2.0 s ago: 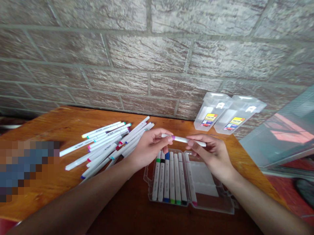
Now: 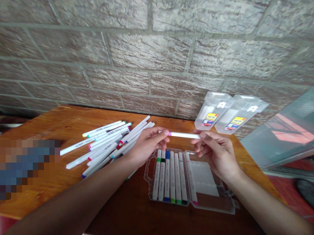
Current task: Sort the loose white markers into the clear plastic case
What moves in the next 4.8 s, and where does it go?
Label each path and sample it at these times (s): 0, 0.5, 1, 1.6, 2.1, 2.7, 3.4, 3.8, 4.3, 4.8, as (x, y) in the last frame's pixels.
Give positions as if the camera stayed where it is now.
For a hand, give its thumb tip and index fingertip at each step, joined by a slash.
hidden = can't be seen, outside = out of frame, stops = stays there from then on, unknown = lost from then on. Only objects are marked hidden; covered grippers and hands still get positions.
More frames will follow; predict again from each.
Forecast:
white marker with purple band: (181, 134) (182, 134) (187, 134) (188, 134) (188, 135) (188, 135) (186, 135) (184, 136) stops
left hand: (171, 132)/(170, 135) (171, 131)/(172, 132) (170, 133)/(177, 128) (174, 138)/(178, 129) (172, 135)/(178, 132) (174, 140)/(178, 130) (171, 133)/(174, 132) (173, 135)/(174, 135) (174, 136)/(173, 137) (174, 137)/(173, 138)

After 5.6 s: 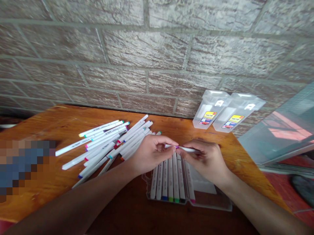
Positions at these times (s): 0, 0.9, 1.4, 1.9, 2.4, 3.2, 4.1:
white marker with purple band: (184, 149) (181, 144) (179, 139) (177, 136) (177, 135) stops
left hand: (179, 149)/(180, 148) (174, 139)/(174, 143) (168, 133)/(170, 136) (165, 130)/(166, 132) (166, 130)/(166, 132) (164, 129)/(168, 130) (166, 129)/(169, 131)
right hand: (178, 152)/(180, 153) (181, 147)/(178, 144) (185, 141)/(183, 140) (193, 137)/(189, 136) (197, 135)/(190, 134) (196, 133)/(191, 133) (194, 134)/(190, 133)

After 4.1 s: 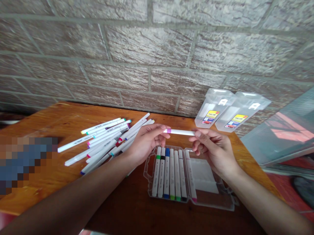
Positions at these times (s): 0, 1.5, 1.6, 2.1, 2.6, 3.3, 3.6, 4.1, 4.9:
white marker with purple band: (180, 132) (185, 132) (185, 132) (184, 132) (183, 133) (185, 140) (186, 145) (187, 145) (183, 136)
left hand: (169, 128)/(171, 129) (168, 130)/(178, 126) (168, 130)/(178, 126) (170, 129)/(175, 128) (173, 132)/(174, 130) (178, 141)/(177, 141) (179, 145)/(180, 145) (179, 146)/(182, 146) (172, 132)/(174, 135)
right hand: (196, 133)/(193, 132) (199, 129)/(195, 132) (199, 128)/(195, 132) (199, 129)/(197, 132) (198, 130)/(195, 133) (184, 143)/(187, 140) (182, 149)/(185, 144) (181, 149)/(185, 145) (188, 139)/(187, 136)

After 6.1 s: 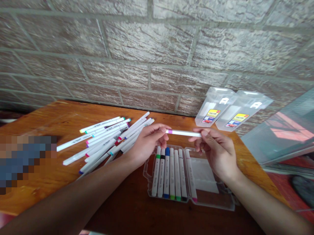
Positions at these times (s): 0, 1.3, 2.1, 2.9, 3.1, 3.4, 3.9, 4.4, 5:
white marker with purple band: (182, 133) (190, 133) (187, 130) (184, 132) (184, 132) (184, 133) (184, 138) (186, 146) (186, 145)
left hand: (169, 129)/(171, 130) (178, 138)/(184, 131) (171, 128)/(176, 125) (174, 132)/(173, 132) (175, 133)/(173, 132) (176, 135)/(173, 133) (177, 138)/(174, 137) (180, 147)/(179, 147) (182, 147)/(180, 146)
right hand: (202, 131)/(194, 130) (201, 126)/(197, 128) (203, 126)/(199, 128) (201, 127)/(196, 130) (201, 127)/(196, 130) (199, 128)/(196, 132) (186, 140)/(189, 138) (180, 151)/(184, 148) (181, 150)/(183, 148)

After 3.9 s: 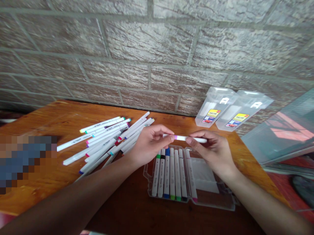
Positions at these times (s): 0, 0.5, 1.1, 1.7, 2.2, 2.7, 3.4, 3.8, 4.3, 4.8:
white marker with purple band: (184, 138) (186, 146) (187, 145) (184, 143) (182, 138) (177, 135) (176, 134) (177, 133) stops
left hand: (177, 138)/(174, 137) (180, 147)/(179, 147) (182, 147)/(180, 146) (179, 141)/(177, 142) (173, 131)/(173, 136) (167, 127)/(167, 130) (164, 125)/(164, 127) (165, 126)/(165, 128) (168, 125)/(167, 132) (167, 126)/(171, 129)
right hand: (186, 140)/(189, 138) (181, 151)/(184, 148) (181, 150)/(183, 148) (182, 146)/(183, 146) (187, 141)/(186, 141) (190, 139)/(187, 139) (194, 140)/(187, 134) (196, 138)/(188, 132) (194, 135)/(188, 131) (194, 133)/(189, 132)

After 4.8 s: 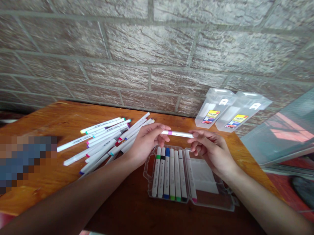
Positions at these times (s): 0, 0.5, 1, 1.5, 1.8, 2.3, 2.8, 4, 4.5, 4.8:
white marker with purple band: (179, 134) (181, 133) (183, 134) (182, 133) (182, 133) (182, 136) (183, 141) (185, 144) (183, 139) (181, 136)
left hand: (167, 127)/(170, 130) (167, 130)/(177, 129) (168, 131)/(178, 130) (168, 129)/(175, 128) (171, 129)/(175, 130) (175, 134)/(176, 135) (178, 142)/(178, 142) (180, 144)/(180, 144) (176, 136)/(176, 137) (173, 132)/(174, 134)
right hand: (194, 134)/(189, 133) (195, 133)/(192, 131) (196, 133)/(192, 131) (196, 132)/(193, 131) (197, 132)/(193, 131) (193, 135)/(191, 135) (184, 145)/(186, 142) (182, 147)/(182, 145) (185, 142)/(184, 140) (191, 138)/(186, 134)

